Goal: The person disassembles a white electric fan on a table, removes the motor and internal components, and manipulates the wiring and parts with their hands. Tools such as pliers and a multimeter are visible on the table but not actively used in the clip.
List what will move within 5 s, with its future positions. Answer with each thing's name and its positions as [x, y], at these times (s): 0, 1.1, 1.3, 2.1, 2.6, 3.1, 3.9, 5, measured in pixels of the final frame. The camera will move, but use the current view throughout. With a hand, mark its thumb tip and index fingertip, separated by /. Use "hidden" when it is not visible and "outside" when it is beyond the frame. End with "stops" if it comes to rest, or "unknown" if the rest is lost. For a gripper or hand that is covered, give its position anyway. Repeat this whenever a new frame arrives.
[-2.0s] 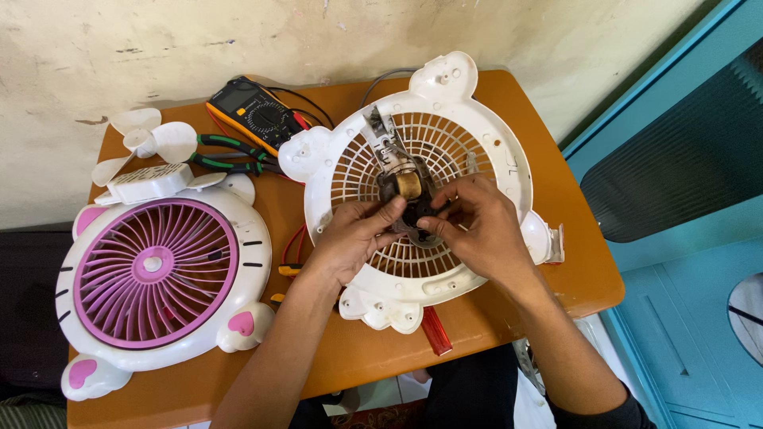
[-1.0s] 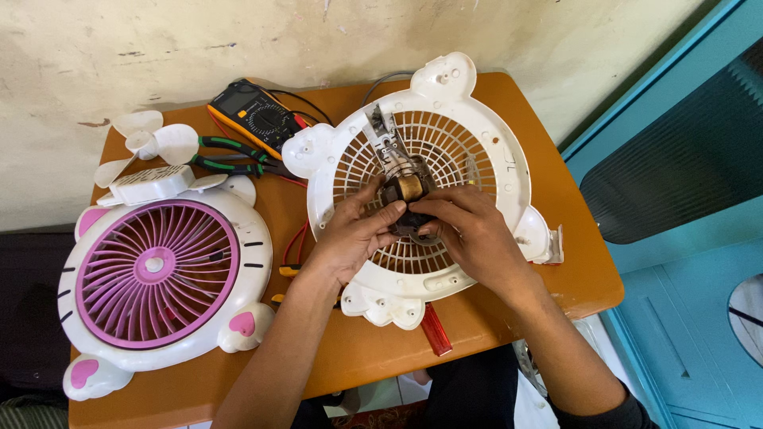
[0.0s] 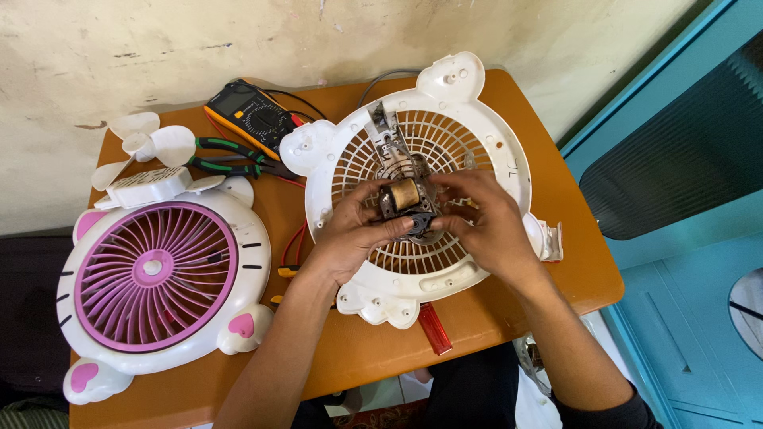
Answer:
small fan motor with copper-colored coil: [407, 206] [398, 216] [398, 220] [404, 211] [402, 203] stops
left hand: [407, 224]/[397, 187] [406, 252]/[405, 194] [406, 258]/[408, 204] [415, 246]/[407, 208] [413, 226]/[404, 194] [405, 212]/[399, 190] [400, 212]/[398, 191] [389, 202]/[400, 195]
right hand: [436, 226]/[431, 179] [432, 239]/[421, 192] [431, 245]/[420, 196] [432, 231]/[423, 205] [429, 210]/[418, 202] [439, 185]/[418, 197] [432, 215]/[419, 196] [425, 222]/[423, 195]

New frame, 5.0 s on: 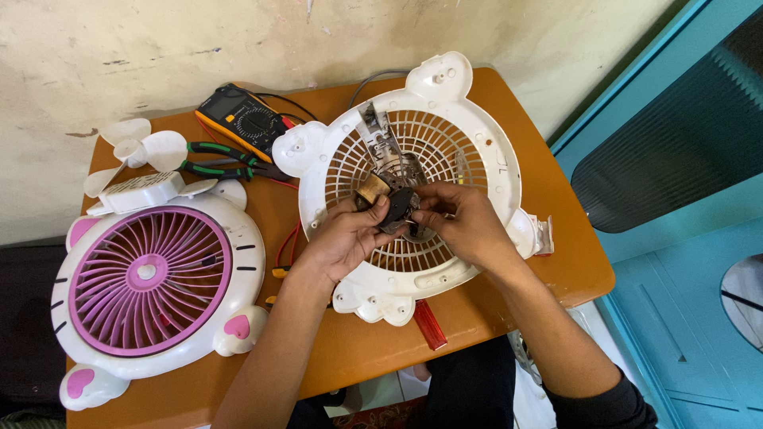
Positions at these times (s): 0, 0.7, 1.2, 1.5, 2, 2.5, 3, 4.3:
left hand: [379, 201]/[390, 194] [377, 197]/[389, 191] [381, 198]/[397, 195] [384, 191]/[397, 195] [391, 196]/[397, 202] [394, 199]/[404, 203] [388, 198]/[402, 203] [395, 204]/[405, 198]
right hand: [416, 219]/[412, 193] [416, 219]/[412, 187] [417, 221]/[431, 186] [417, 222]/[422, 198] [423, 232]/[413, 194] [431, 228]/[418, 193] [430, 220]/[416, 195] [434, 201]/[419, 196]

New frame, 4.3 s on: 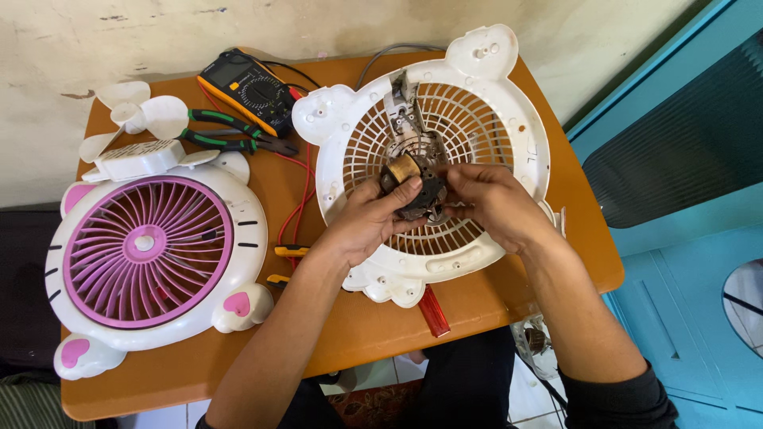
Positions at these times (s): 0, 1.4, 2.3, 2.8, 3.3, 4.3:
small fan motor with copper-colored coil: [412, 186] [411, 176] [416, 174] [409, 180] [415, 208] [419, 211]
white rear fan grille housing: [429, 169] [429, 169] [429, 169] [431, 164] [430, 157] [429, 154]
left hand: [410, 181]/[420, 176] [399, 194]/[403, 164] [417, 203]/[406, 145] [422, 216]/[407, 155] [402, 219]/[415, 187] [408, 223]/[419, 195]
right hand: [451, 181]/[435, 175] [466, 163]/[440, 164] [440, 197]/[439, 170] [433, 204]/[442, 161] [447, 219]/[455, 163] [447, 216]/[445, 188]

